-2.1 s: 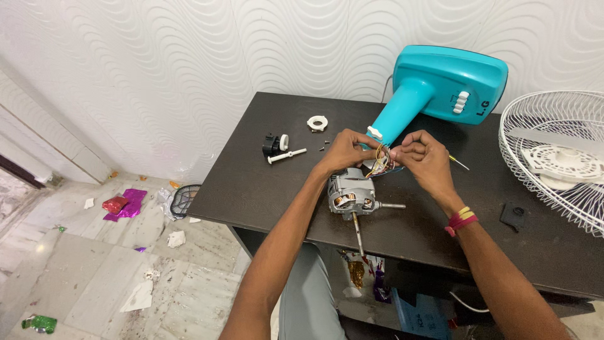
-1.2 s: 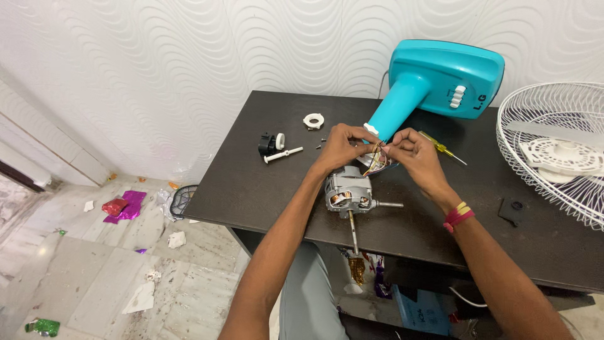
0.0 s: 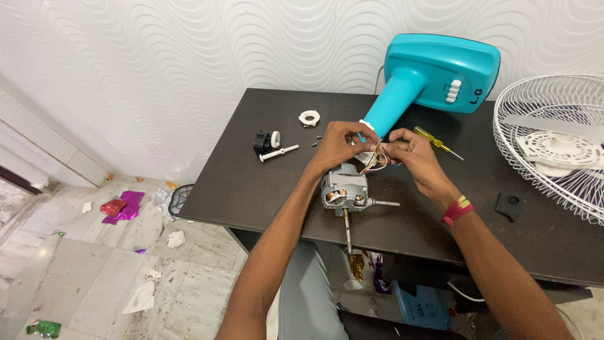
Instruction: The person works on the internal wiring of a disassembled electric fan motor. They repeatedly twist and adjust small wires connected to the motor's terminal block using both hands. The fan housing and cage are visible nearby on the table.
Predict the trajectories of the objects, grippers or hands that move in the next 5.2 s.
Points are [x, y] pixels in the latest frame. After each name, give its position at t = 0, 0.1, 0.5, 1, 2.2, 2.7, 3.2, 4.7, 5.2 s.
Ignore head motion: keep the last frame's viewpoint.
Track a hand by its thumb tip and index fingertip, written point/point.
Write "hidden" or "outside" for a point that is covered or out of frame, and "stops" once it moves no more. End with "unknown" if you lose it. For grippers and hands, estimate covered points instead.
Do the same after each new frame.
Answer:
left hand: [375, 148]/[376, 141] [375, 149]/[374, 143] [373, 148]/[374, 143] [372, 148]/[375, 147] [375, 148]/[381, 144] [372, 150]/[373, 154] [362, 134]/[365, 139] [363, 141]/[367, 140] [370, 159]/[377, 154]
right hand: [385, 146]/[388, 142] [385, 147]/[387, 143] [388, 147]/[390, 141] [386, 148]/[391, 141] [390, 149]/[405, 141] [383, 156]/[398, 152] [387, 154]/[384, 147] [391, 150]/[390, 149] [388, 156]/[387, 152]

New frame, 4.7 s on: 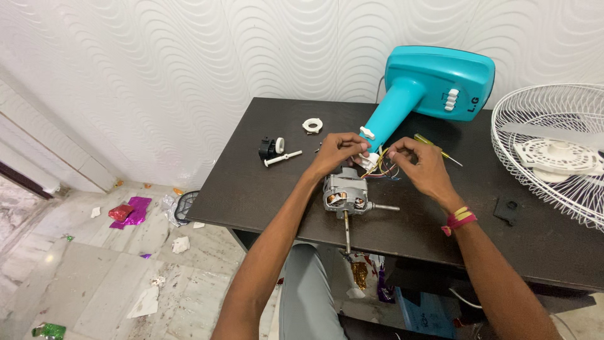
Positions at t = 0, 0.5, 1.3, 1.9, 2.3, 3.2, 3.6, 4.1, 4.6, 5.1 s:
left hand: [364, 145]/[367, 145] [371, 162]/[377, 158] [369, 159]/[376, 157] [369, 163]/[375, 159] [369, 160]/[373, 160] stops

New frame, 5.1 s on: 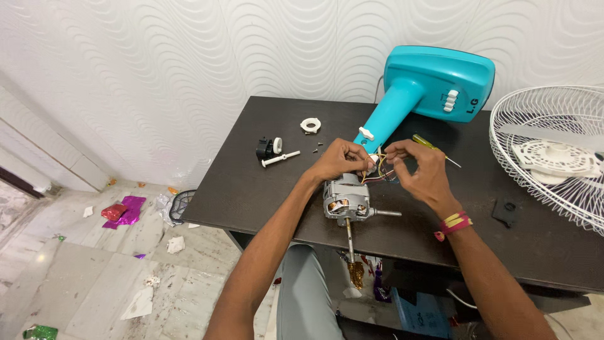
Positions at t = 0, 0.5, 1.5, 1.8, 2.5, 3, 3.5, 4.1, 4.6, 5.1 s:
right hand: [397, 157]/[391, 151] [386, 174]/[388, 165] [385, 163]/[385, 157] [384, 163]/[387, 156] [385, 162]/[383, 151] [382, 163]/[383, 156] [380, 163]/[382, 159] [376, 172]/[380, 163] [381, 167]/[384, 161] [382, 168]/[385, 161]

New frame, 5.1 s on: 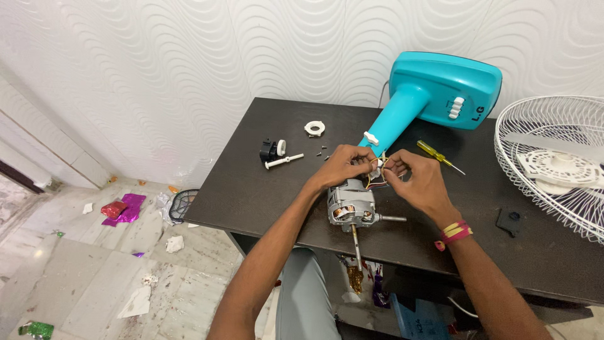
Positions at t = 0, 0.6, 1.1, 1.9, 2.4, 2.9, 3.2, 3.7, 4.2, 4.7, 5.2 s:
right hand: [386, 173]/[389, 166] [391, 171]/[388, 170] [392, 164]/[390, 161] [388, 164]/[397, 156] [382, 164]/[392, 157] [385, 167]/[386, 160] [385, 166]/[386, 159] [389, 162]/[386, 161] [383, 167]/[382, 160] stops

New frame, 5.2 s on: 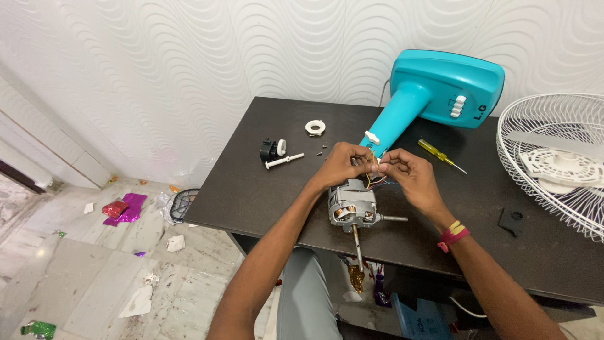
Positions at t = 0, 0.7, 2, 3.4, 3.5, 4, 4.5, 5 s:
right hand: [382, 167]/[380, 162] [382, 166]/[378, 162] [382, 166]/[381, 160] [379, 167]/[379, 162] [380, 167]/[379, 160] [379, 169]/[377, 160] [380, 167]/[383, 156] [399, 149]/[390, 154]

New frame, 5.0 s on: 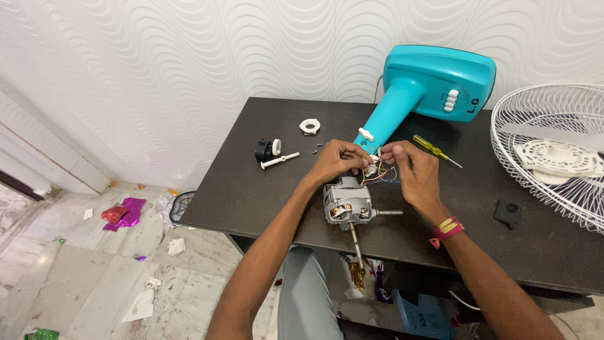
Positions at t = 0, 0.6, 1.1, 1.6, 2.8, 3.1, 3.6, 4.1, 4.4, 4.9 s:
left hand: [364, 163]/[369, 161] [345, 131]/[350, 142] [344, 133]/[346, 143] [345, 141]/[341, 143] [335, 142]/[334, 136] [335, 141]/[335, 135] [369, 153]/[373, 143] [391, 161]/[383, 156] [392, 153]/[391, 148] [384, 143]/[382, 141]
right hand: [393, 144]/[385, 150] [410, 136]/[401, 142] [410, 142]/[401, 142] [411, 139]/[405, 140] [396, 170]/[393, 158] [395, 178]/[390, 161] [391, 174]/[390, 162] [394, 160]/[396, 150] stops

